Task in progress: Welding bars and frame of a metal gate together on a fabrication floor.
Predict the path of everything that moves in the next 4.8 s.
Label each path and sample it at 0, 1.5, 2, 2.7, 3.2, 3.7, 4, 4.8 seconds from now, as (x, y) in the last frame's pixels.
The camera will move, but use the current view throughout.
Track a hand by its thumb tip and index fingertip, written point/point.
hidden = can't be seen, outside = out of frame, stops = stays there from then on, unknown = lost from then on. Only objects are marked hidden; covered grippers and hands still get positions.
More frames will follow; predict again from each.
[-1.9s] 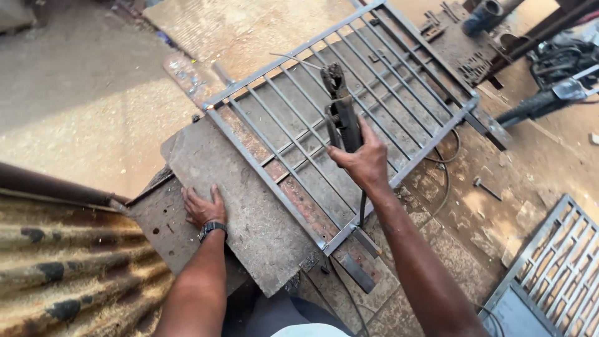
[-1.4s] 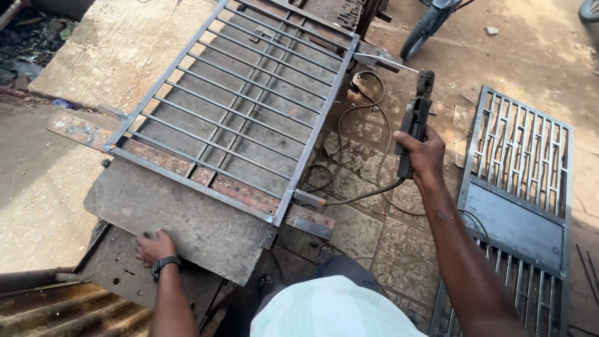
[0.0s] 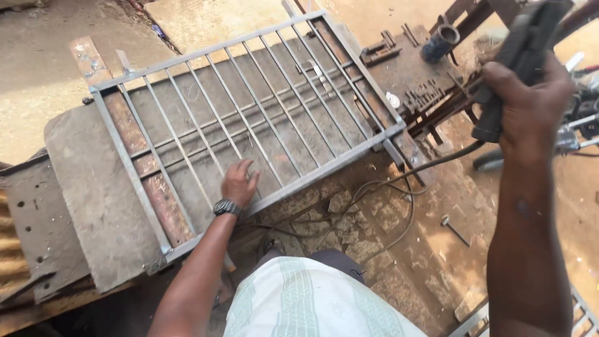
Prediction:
black welding electrode holder: (520, 60) (373, 36) (371, 35) (370, 37) stops
left hand: (258, 173)/(251, 161) (290, 173)/(280, 161) stops
right hand: (496, 64)/(513, 49) (358, 57)/(385, 37) (358, 57)/(382, 38) (356, 57)/(379, 38) stops

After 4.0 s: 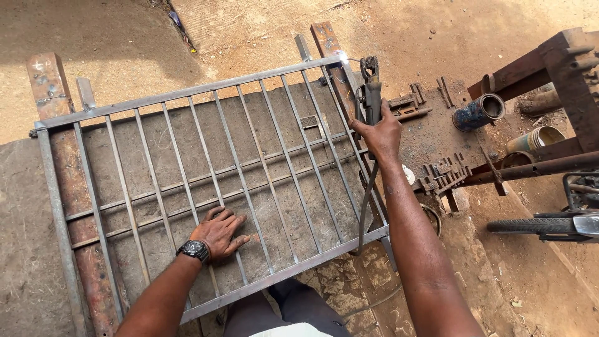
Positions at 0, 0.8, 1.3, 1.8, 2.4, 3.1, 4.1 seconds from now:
black welding electrode holder: (372, 98) (370, 100) (370, 99) (369, 99) (369, 99) (368, 100) (422, 148)
right hand: (351, 121)/(382, 100) (349, 123)/(382, 102) (349, 123)/(380, 102) (347, 123)/(374, 102) (347, 123)/(375, 102) (347, 123)/(376, 101) (402, 149)/(409, 148)

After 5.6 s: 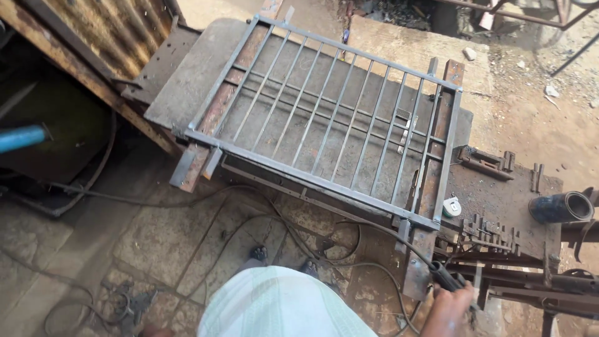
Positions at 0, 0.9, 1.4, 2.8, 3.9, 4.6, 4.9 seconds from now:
black welding electrode holder: (449, 282) (425, 278) hidden hidden hidden hidden hidden
grey steel barred gate frame: (328, 117) (328, 117) (328, 117) (328, 117) (328, 117) (328, 117) (322, 138)
left hand: (182, 313)/(172, 314) (215, 298)/(207, 286) (262, 205)/(259, 183) (263, 196)/(262, 188) (263, 195)/(262, 189) (275, 129)/(262, 117) (285, 94)/(271, 87)
right hand: (473, 285)/(462, 275) (431, 274)/(429, 274) (358, 224)/(366, 213) (323, 220)/(329, 209) (318, 215)/(325, 207) (372, 166)/(384, 164) (394, 133)/(399, 140)

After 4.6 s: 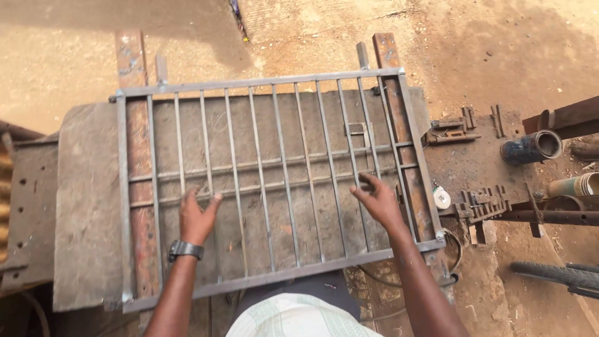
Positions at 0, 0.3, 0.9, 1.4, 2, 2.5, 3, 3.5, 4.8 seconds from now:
grey steel barred gate frame: (276, 178) (280, 169) (287, 169) (324, 116) (382, 9) (261, 40) (296, 54) (315, 221) (284, 227)
left hand: (221, 198)/(197, 188) (208, 143)/(185, 139) (201, 137)/(211, 153) (151, 87)/(177, 118) (66, 22)/(118, 49) (53, 24)/(127, 46) (100, 54)/(154, 53) (182, 233)/(203, 196) (251, 318)/(248, 309)
right hand: (352, 188)/(361, 173) (351, 124)/(358, 124) (343, 117)/(339, 133) (420, 59)/(399, 91) (585, 1)/(521, 8) (488, 41)/(469, 60) (548, 49)/(511, 32) (536, 325)/(443, 250) (341, 283)/(328, 291)

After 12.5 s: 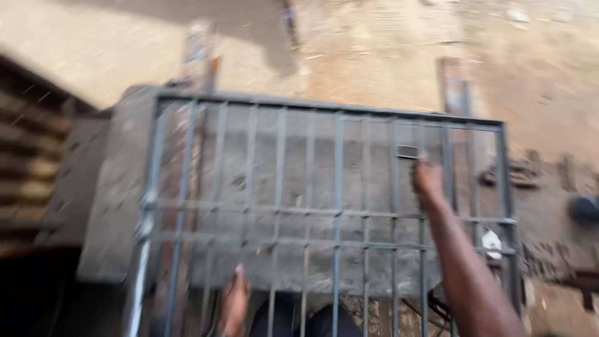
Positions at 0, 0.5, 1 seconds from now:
grey steel barred gate frame: (328, 225) (306, 177) (296, 180)
left hand: (237, 267)/(240, 291) (239, 225)/(251, 250) (242, 234)/(253, 259)
right hand: (421, 155)/(413, 171) (429, 120)/(429, 130) (423, 109)/(418, 121)

